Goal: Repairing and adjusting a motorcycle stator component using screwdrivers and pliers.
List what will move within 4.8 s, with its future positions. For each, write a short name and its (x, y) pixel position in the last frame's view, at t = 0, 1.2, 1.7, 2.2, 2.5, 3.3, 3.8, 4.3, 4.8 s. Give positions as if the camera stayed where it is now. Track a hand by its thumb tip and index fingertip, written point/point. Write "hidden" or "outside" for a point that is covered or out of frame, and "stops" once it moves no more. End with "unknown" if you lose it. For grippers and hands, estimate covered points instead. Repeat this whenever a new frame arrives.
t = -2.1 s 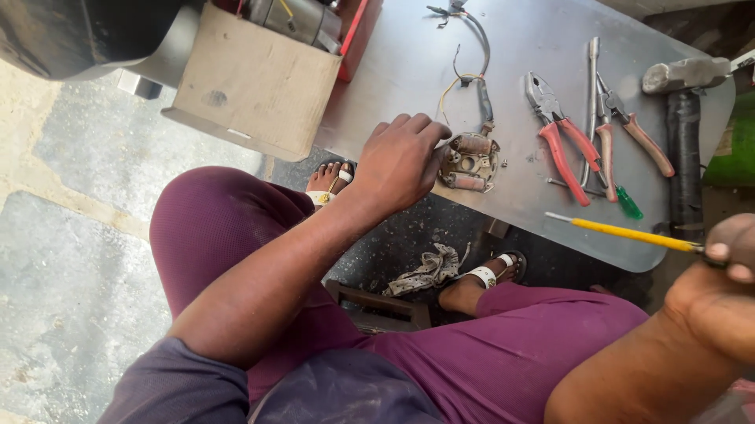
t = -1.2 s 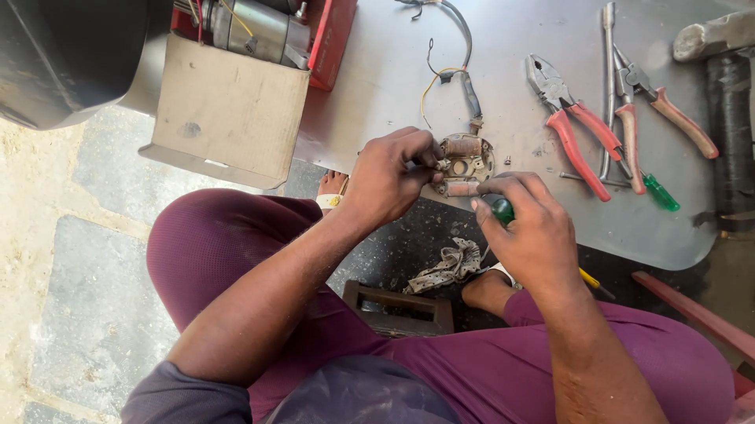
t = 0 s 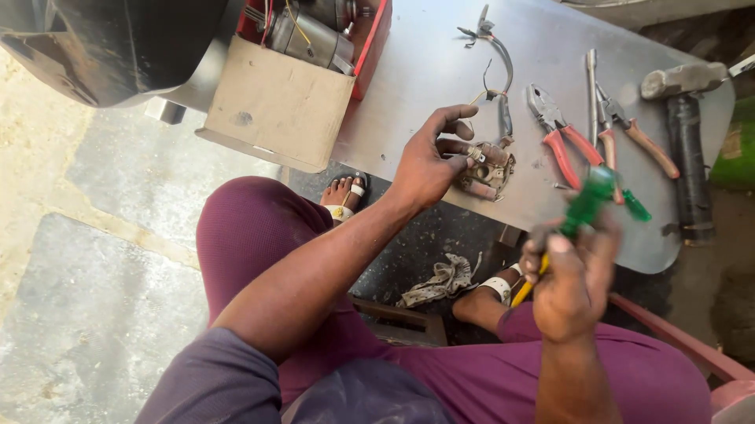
long green and yellow screwdriver: (557, 241) (512, 225) (514, 214) (517, 205) (570, 200) (628, 174) (636, 180) stops
red-handled combination pliers: (559, 134) (559, 134) (559, 134) (559, 134) (559, 134) (555, 148) (518, 184) stops
left hand: (468, 164)/(477, 112) (453, 153)/(447, 160) (431, 148)/(441, 148) (432, 144)/(438, 133) (440, 151)/(439, 136) (465, 164)/(452, 153) (456, 150)/(459, 139) (455, 142)/(454, 130) (455, 143)/(458, 132)
right hand: (561, 240)/(572, 198) (508, 235)/(518, 203) (514, 230)/(516, 198) (519, 222)/(513, 191) (559, 210)/(578, 184) (549, 193)/(574, 147) (507, 226)/(512, 213) (530, 228)/(520, 183) (536, 226)/(524, 186)

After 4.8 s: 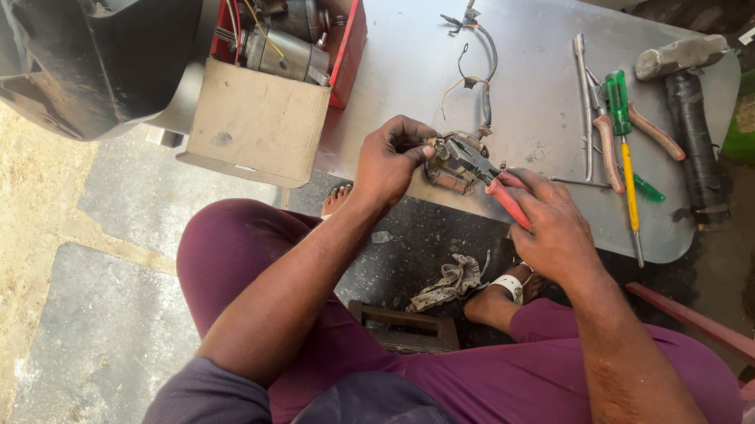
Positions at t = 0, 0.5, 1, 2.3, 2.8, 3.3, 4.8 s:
round stator plate with coils and wires: (453, 165) (448, 164) (439, 134) (432, 141) (395, 106) (413, 123) (417, 134)
red-handled combination pliers: (497, 183) (495, 181) (479, 196) (467, 197) (491, 190) (438, 284) (456, 247)
left hand: (430, 150)/(431, 138) (432, 149)/(436, 135) (445, 154)/(445, 102) (433, 153)/(420, 134) (404, 119)/(387, 98) (407, 123)/(402, 101) (424, 145)/(413, 91)
right hand: (520, 226)/(504, 187) (522, 216)/(506, 182) (488, 241)/(468, 217) (486, 241)/(465, 211) (502, 230)/(494, 185) (485, 365)/(424, 291) (471, 302)/(453, 270)

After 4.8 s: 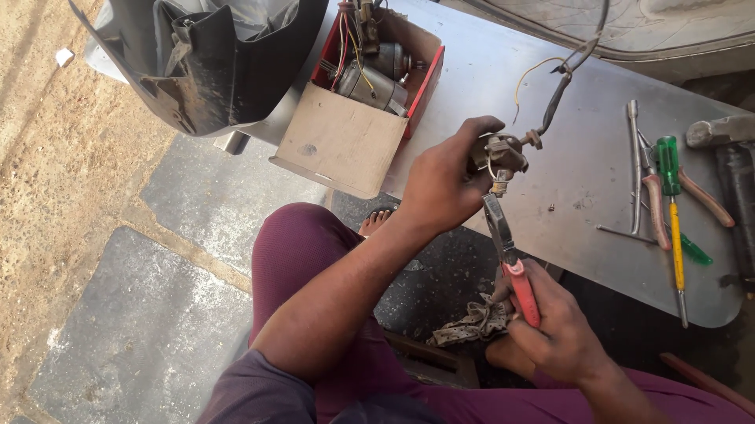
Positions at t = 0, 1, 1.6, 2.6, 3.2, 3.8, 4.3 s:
round stator plate with coils and wires: (497, 154) (509, 175) (525, 184) (565, 206) (570, 206) (568, 207) (561, 209)
red-handled combination pliers: (511, 264) (604, 212) (588, 205) hidden hidden hidden (590, 189)
left hand: (495, 167)/(495, 119) (520, 171)/(509, 135) (498, 153)/(524, 140) (548, 188)/(528, 193) (532, 193)/(532, 177) (535, 197)/(534, 184) (532, 192)/(522, 189)
right hand: (518, 319)/(503, 287) (570, 256)/(579, 213) (581, 230)/(601, 208) (537, 236)/(592, 180) (547, 235)/(601, 181) (542, 237)/(592, 184) (540, 239)/(584, 185)

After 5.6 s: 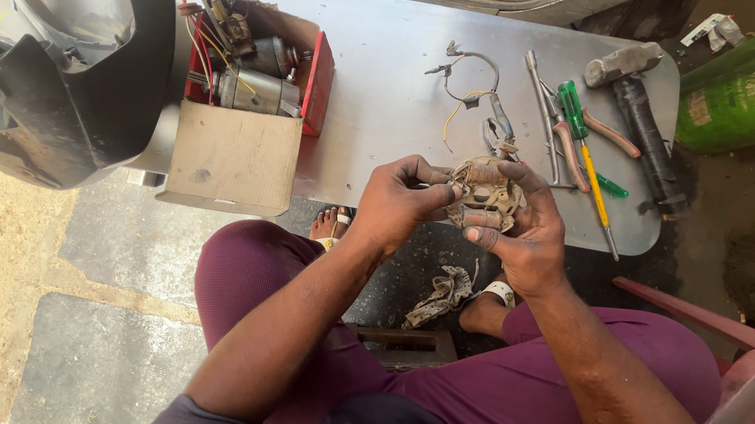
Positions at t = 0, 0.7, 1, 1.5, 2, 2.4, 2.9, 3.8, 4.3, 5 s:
left hand: (454, 187)/(444, 187) (452, 196)/(443, 194) (457, 202)/(448, 195) (455, 190)/(445, 187) (455, 189)/(444, 184) (458, 188)/(454, 177) (456, 195)/(455, 172) (446, 183)/(459, 166) (454, 177)/(444, 179) (455, 176)/(443, 178)

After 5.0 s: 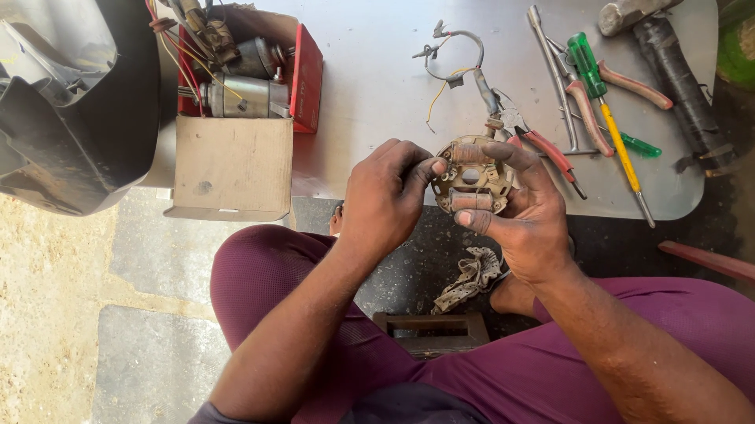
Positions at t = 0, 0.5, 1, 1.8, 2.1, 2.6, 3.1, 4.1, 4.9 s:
round stator plate with coils and wires: (472, 177) (472, 179) (470, 180) (461, 178) (424, 153) (405, 146) (421, 159) (428, 166) (432, 159)
left hand: (438, 163)/(428, 166) (438, 166)/(425, 175) (443, 170)/(449, 167) (443, 181)/(441, 149) (408, 158)/(406, 131) (381, 148)/(380, 126) (404, 164)/(400, 135) (401, 157)/(412, 152) (415, 163)/(423, 155)
right hand: (462, 215)/(486, 151) (466, 219)/(490, 154) (468, 221)/(489, 151) (455, 220)/(473, 152) (502, 169)/(519, 116) (481, 164)/(484, 153) (479, 160)/(489, 150) (435, 184)/(438, 169) (438, 187)/(443, 170)

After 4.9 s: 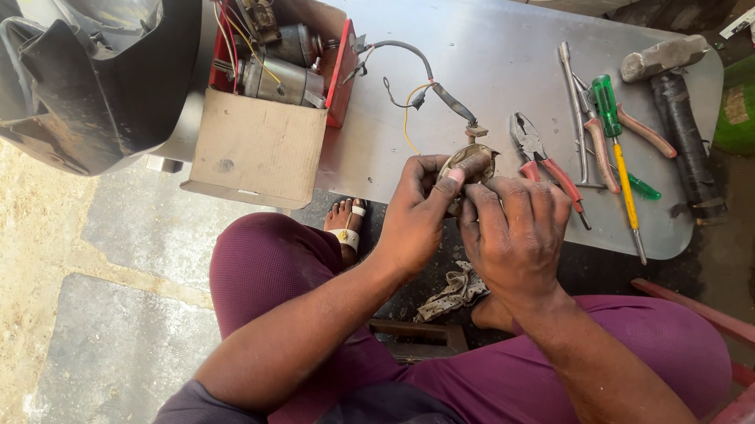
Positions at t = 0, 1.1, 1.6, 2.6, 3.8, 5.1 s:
round stator plate with coils and wires: (467, 172) (471, 171) (466, 167) (406, 125) (414, 135) (432, 139)
long green and yellow screwdriver: (621, 166) (621, 166) (623, 158) (671, 187) (566, 139) (675, 178)
left hand: (451, 173)/(454, 166) (467, 194)/(454, 175) (440, 168)/(438, 154) (368, 121)/(377, 114) (373, 122)/(384, 120) (395, 126)/(403, 123)
right hand: (469, 200)/(478, 184) (468, 192)/(476, 193) (606, 139)/(613, 150) (635, 203)/(654, 158) (518, 156)/(537, 131) (717, 179)/(735, 130)

